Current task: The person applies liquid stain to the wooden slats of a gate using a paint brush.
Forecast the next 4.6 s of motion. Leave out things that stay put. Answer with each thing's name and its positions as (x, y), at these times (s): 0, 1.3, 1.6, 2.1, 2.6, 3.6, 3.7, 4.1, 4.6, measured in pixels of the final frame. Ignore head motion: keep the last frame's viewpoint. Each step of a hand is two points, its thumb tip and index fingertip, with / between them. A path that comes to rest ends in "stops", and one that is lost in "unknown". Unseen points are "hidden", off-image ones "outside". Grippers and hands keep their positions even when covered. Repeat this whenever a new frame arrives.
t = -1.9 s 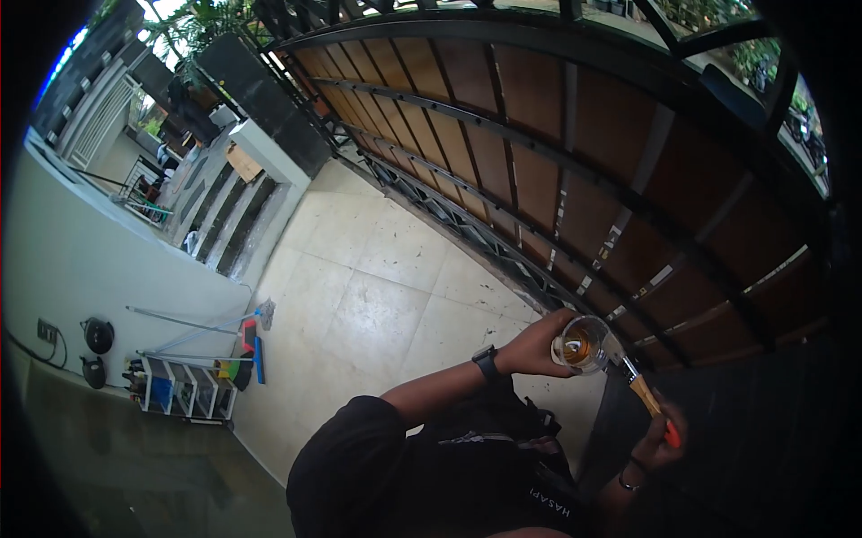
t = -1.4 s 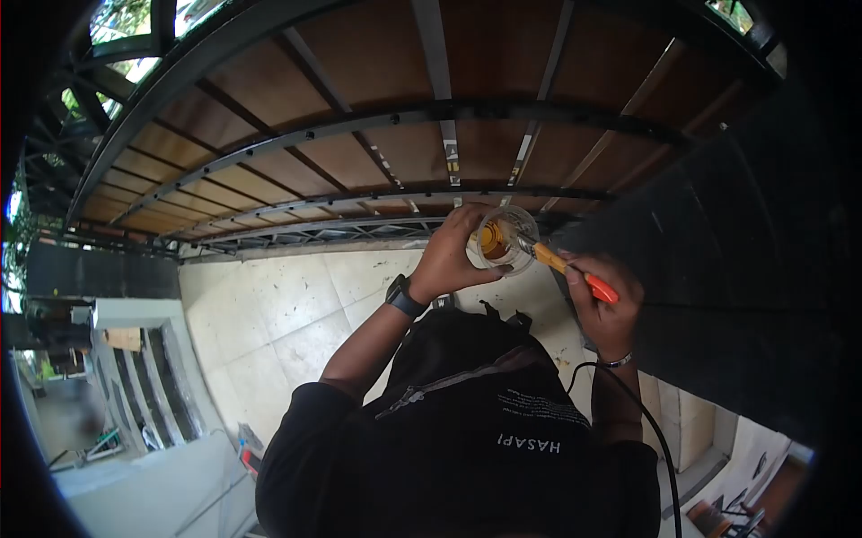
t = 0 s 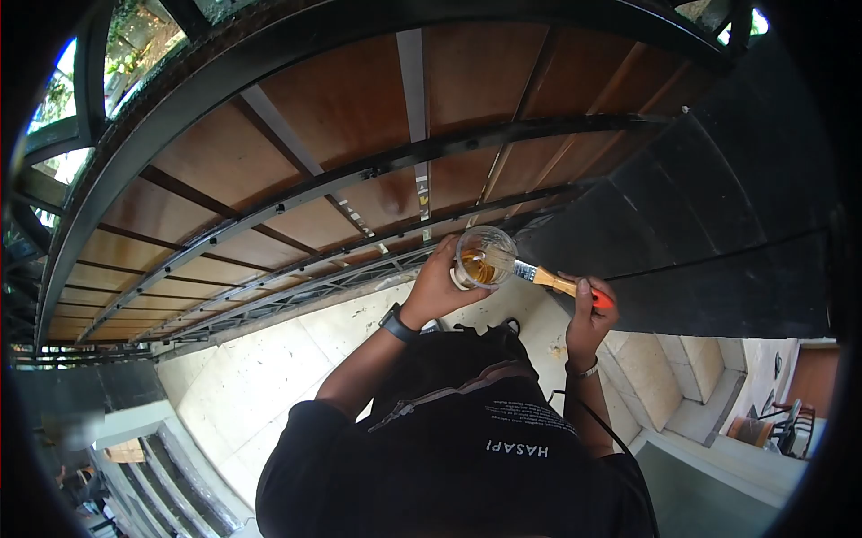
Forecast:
clear plastic cup of stain: (482, 260) (460, 272) (471, 280) (459, 285) (457, 287) (468, 283) stops
paint brush with orange-tipped handle: (545, 278) (585, 157) (571, 166) (581, 155) (562, 170) (554, 182) (549, 185) (577, 161) (543, 189)
left hand: (488, 291)/(479, 237) (480, 291)/(446, 255) (492, 297)/(454, 267) (482, 301)/(441, 273) (479, 303)/(439, 274) (490, 300)/(449, 269) stops
right hand: (577, 284)/(577, 280) (588, 166)/(589, 157) (570, 174)/(572, 166) (580, 164)/(582, 156) (561, 175)/(561, 168) (554, 186)/(554, 180) (548, 187)/(548, 182) (575, 171)/(576, 163) (542, 190)/(542, 184)

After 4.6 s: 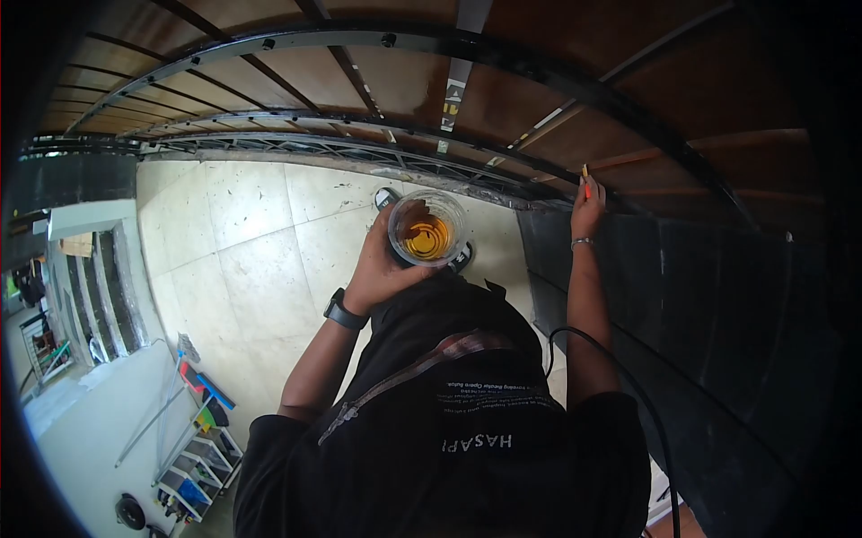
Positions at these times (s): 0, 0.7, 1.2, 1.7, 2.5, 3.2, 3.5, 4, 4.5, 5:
clear plastic cup of stain: (427, 230) (439, 242) (437, 241) (441, 235) (444, 234) (458, 241) (463, 243) (472, 249) (482, 250) (460, 247)
paint brush with orange-tipped handle: (586, 180) (600, 179) (631, 177) (597, 182) (631, 189) (638, 205) (678, 215) (627, 206) (746, 255) (728, 230)
left hand: (437, 269)/(416, 200) (445, 281)/(425, 211) (442, 280)/(420, 212) (448, 275)/(430, 203) (456, 274)/(437, 202) (467, 280)/(457, 208) (470, 284)/(463, 215) (480, 286)/(473, 221) (490, 288)/(485, 220) (470, 285)/(457, 217)
right hand: (584, 180)/(588, 175) (599, 181)/(603, 174) (627, 182)/(631, 174) (598, 187)/(603, 180) (629, 200)/(635, 194) (626, 220)/(634, 213) (659, 232)/(670, 228) (615, 222)/(621, 216) (728, 274)/(745, 279) (718, 254)/(734, 255)

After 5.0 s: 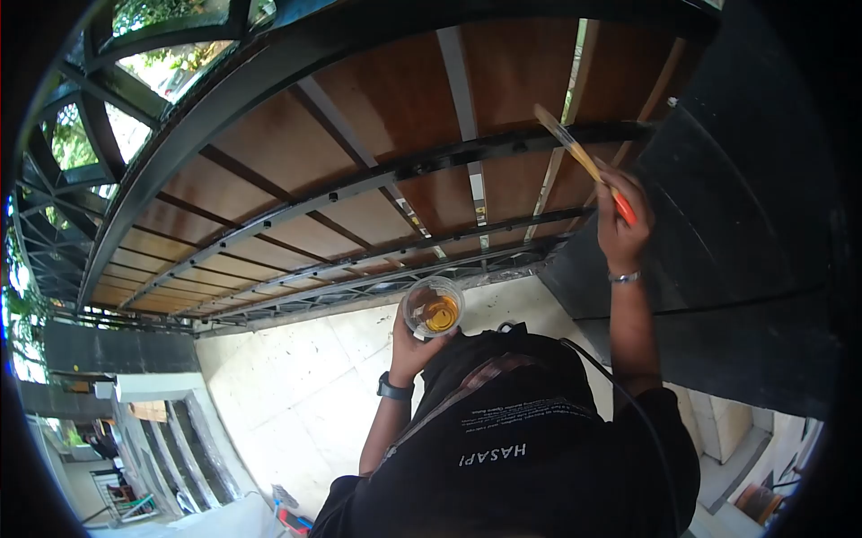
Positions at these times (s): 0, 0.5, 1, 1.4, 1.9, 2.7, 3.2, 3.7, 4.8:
clear plastic cup of stain: (434, 308) (420, 331) (400, 352) (360, 416) (341, 465) (339, 491) (350, 498) (359, 481) (306, 484)
paint brush with orange-tipped handle: (583, 159) (497, 227) (463, 288) (403, 429) (334, 515) (332, 529) (354, 532) (401, 485) (339, 469)
left hand: (453, 332)/(423, 289) (440, 352)/(408, 314) (421, 373)/(384, 333) (378, 436)/(346, 399) (356, 478)/(324, 452) (354, 504)/(321, 477) (363, 510)/(332, 484) (375, 498)/(350, 467) (323, 501)/(295, 471)
right hand: (595, 182)/(602, 170) (507, 240)/(506, 228) (490, 314)/(480, 307) (430, 452)/(413, 455) (349, 522)/(343, 522) (341, 531)/(337, 532) (364, 535)/(360, 535) (433, 494)/(427, 485) (352, 472)/(352, 464)

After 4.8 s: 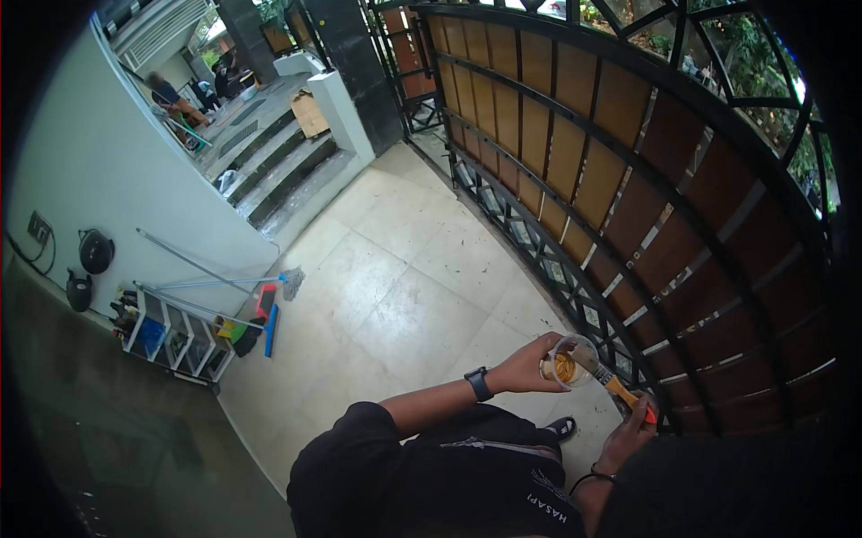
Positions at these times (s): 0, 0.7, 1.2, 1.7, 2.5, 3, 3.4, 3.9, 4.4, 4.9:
clear plastic cup of stain: (570, 362) (615, 341) (694, 306) (713, 299) (727, 312) (738, 331) (747, 338) (725, 338) (728, 333) (725, 330)
paint brush with orange-tipped handle: (616, 386) (648, 377) (725, 322) (739, 321) (739, 348) (747, 363) (744, 389) (752, 403) (730, 412) (754, 404)
left hand: (565, 389)/(571, 342) (609, 363)/(621, 321) (685, 322)/(696, 289) (704, 315)/(716, 284) (719, 325)/(731, 302) (728, 343)/(745, 322) (738, 353)/(750, 334) (711, 349)/(729, 344) (718, 343)/(730, 337) (712, 344)/(731, 330)
right hand: (643, 400)/(637, 395) (667, 393)/(664, 388) (727, 333)/(734, 327) (746, 331)/(748, 330) (750, 363)/(748, 362) (755, 384)/(751, 380) (740, 416)/(739, 406) (741, 419)/(742, 412) (723, 425)/(721, 423) (748, 419)/(747, 413)

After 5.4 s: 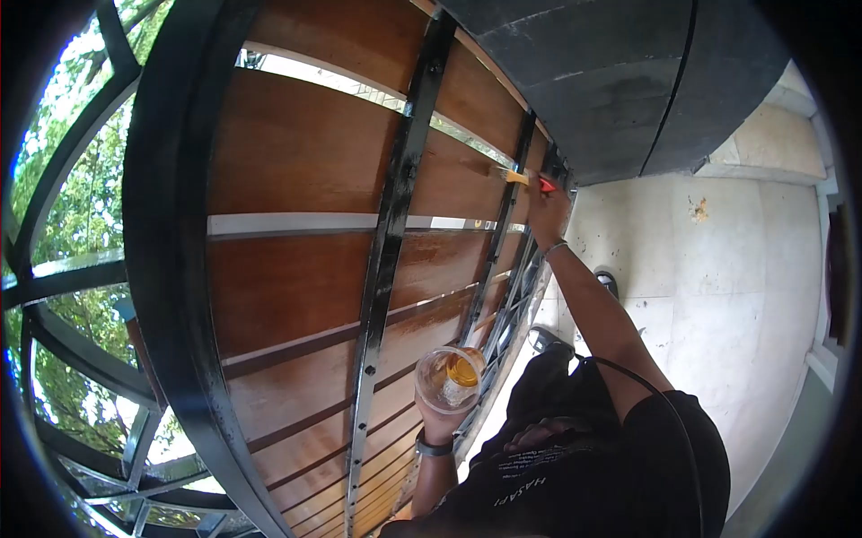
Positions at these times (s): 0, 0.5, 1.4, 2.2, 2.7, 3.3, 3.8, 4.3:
clear plastic cup of stain: (450, 378) (454, 389) (466, 389) (462, 397) (447, 408) (438, 422) (438, 418) (441, 416)
paint brush with orange-tipped handle: (519, 178) (499, 157) (526, 184) (525, 182) (494, 159) (525, 191) (489, 176) (491, 178)
left hand: (479, 391)/(440, 357) (484, 403)/(440, 371) (493, 404)/(453, 371) (490, 408)/(450, 377) (482, 422)/(431, 390) (472, 434)/(421, 407) (467, 427)/(420, 403) (472, 427)/(422, 400)
right hand: (533, 176)/(533, 178) (525, 152)/(516, 156) (539, 183)/(539, 184) (535, 177)/(537, 178) (532, 154)/(520, 157) (540, 189)/(539, 189) (512, 167)/(507, 168) (518, 171)/(511, 175)

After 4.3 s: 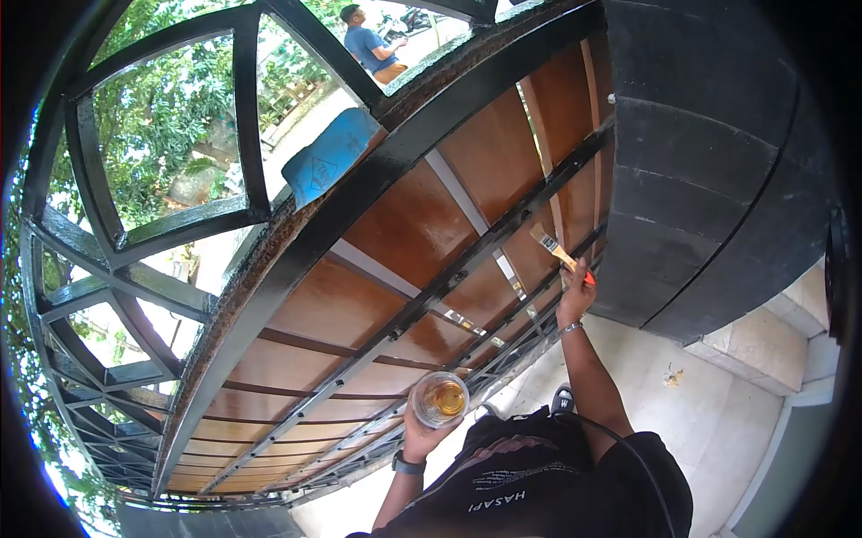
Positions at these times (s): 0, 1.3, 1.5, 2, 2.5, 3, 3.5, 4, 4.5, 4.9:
clear plastic cup of stain: (440, 399) (438, 397) (429, 394) (394, 397) (395, 389) (408, 375) (454, 373) (462, 368) (471, 363) (481, 362)
paint brush with orange-tipped handle: (562, 256) (570, 272) (580, 287) (575, 294) (580, 319) (574, 277) (564, 294) (566, 294) (575, 287) (578, 285)
left hand: (462, 420)/(431, 379) (454, 419)/(428, 382) (445, 415)/(419, 377) (408, 416)/(387, 381) (403, 411)/(388, 372) (420, 400)/(403, 359) (472, 394)/(442, 359) (480, 388)/(447, 352) (490, 384)/(456, 349) (500, 381)/(466, 346)
right hand: (583, 260)/(573, 262) (592, 272)/(586, 273) (602, 286)/(595, 288) (598, 299)/(593, 300) (597, 326)/(588, 326) (575, 306)/(583, 295) (583, 292)/(578, 295) (573, 303)/(566, 301) (583, 296)/(584, 303) (585, 297)/(587, 294)

